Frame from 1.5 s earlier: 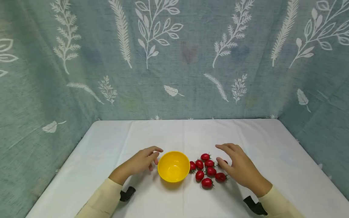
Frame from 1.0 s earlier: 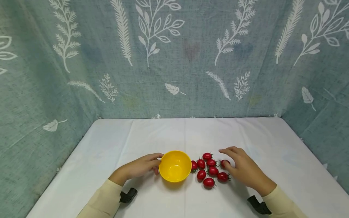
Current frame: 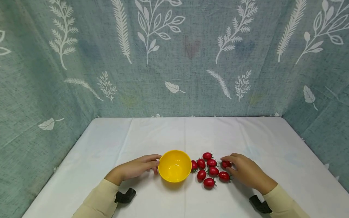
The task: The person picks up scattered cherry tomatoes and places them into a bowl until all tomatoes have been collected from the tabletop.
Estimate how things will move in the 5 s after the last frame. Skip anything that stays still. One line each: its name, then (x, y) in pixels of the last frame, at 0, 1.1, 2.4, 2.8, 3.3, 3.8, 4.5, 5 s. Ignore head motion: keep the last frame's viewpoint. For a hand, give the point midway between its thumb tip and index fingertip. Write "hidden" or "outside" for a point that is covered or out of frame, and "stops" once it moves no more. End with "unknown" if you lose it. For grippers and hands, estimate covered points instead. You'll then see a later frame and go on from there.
red cherry tomato: (226, 164) (217, 161) (184, 167) (180, 168) (179, 167) stops
right hand: (217, 165) (208, 162) (175, 168) (171, 168) (169, 167) (168, 169) (172, 165) (180, 161)

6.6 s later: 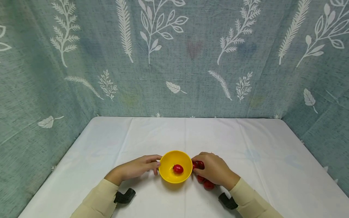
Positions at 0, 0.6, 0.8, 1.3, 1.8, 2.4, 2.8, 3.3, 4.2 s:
red cherry tomato: (195, 164) (195, 164) (195, 164) (195, 164) (195, 163) (195, 158) (194, 153) (185, 162) (178, 165)
right hand: (185, 166) (187, 165) (187, 165) (187, 165) (187, 164) (187, 159) (186, 153) (177, 162) (171, 165)

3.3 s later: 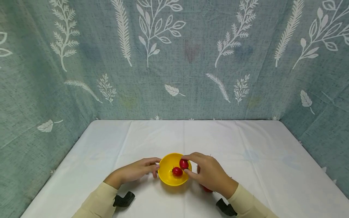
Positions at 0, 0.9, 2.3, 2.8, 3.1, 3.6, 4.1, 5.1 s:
red cherry tomato: (184, 164) (178, 167) (178, 172) stops
right hand: (176, 164) (170, 167) (167, 171) (172, 169) (179, 171) (191, 170) (195, 169) (197, 172)

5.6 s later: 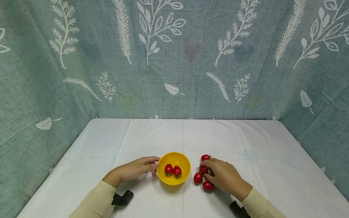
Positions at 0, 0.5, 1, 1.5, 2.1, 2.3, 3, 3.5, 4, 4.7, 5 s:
red cherry tomato: (203, 169) (204, 169) (203, 169) (202, 168) (194, 168) (189, 169) (179, 171) (178, 168) (178, 169) (176, 172) (175, 173)
right hand: (196, 171) (195, 171) (195, 171) (193, 170) (186, 169) (182, 170) (171, 173) (168, 168) (168, 170) stops

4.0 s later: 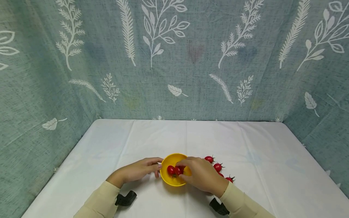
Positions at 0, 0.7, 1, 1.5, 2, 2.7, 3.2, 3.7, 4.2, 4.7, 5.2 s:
red cherry tomato: (181, 170) (178, 173) (178, 173) (178, 177) stops
right hand: (171, 171) (171, 173) (171, 172) (176, 169) (183, 170) (186, 171) (189, 171) (191, 174) (192, 175) stops

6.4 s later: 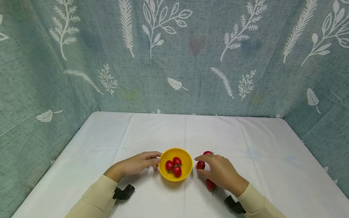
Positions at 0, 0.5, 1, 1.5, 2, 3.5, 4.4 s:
red cherry tomato: (201, 165) (197, 161) (196, 158) (188, 160) (185, 162) (183, 164) (184, 165)
right hand: (190, 166) (186, 161) (185, 158) (177, 159) (173, 163) stops

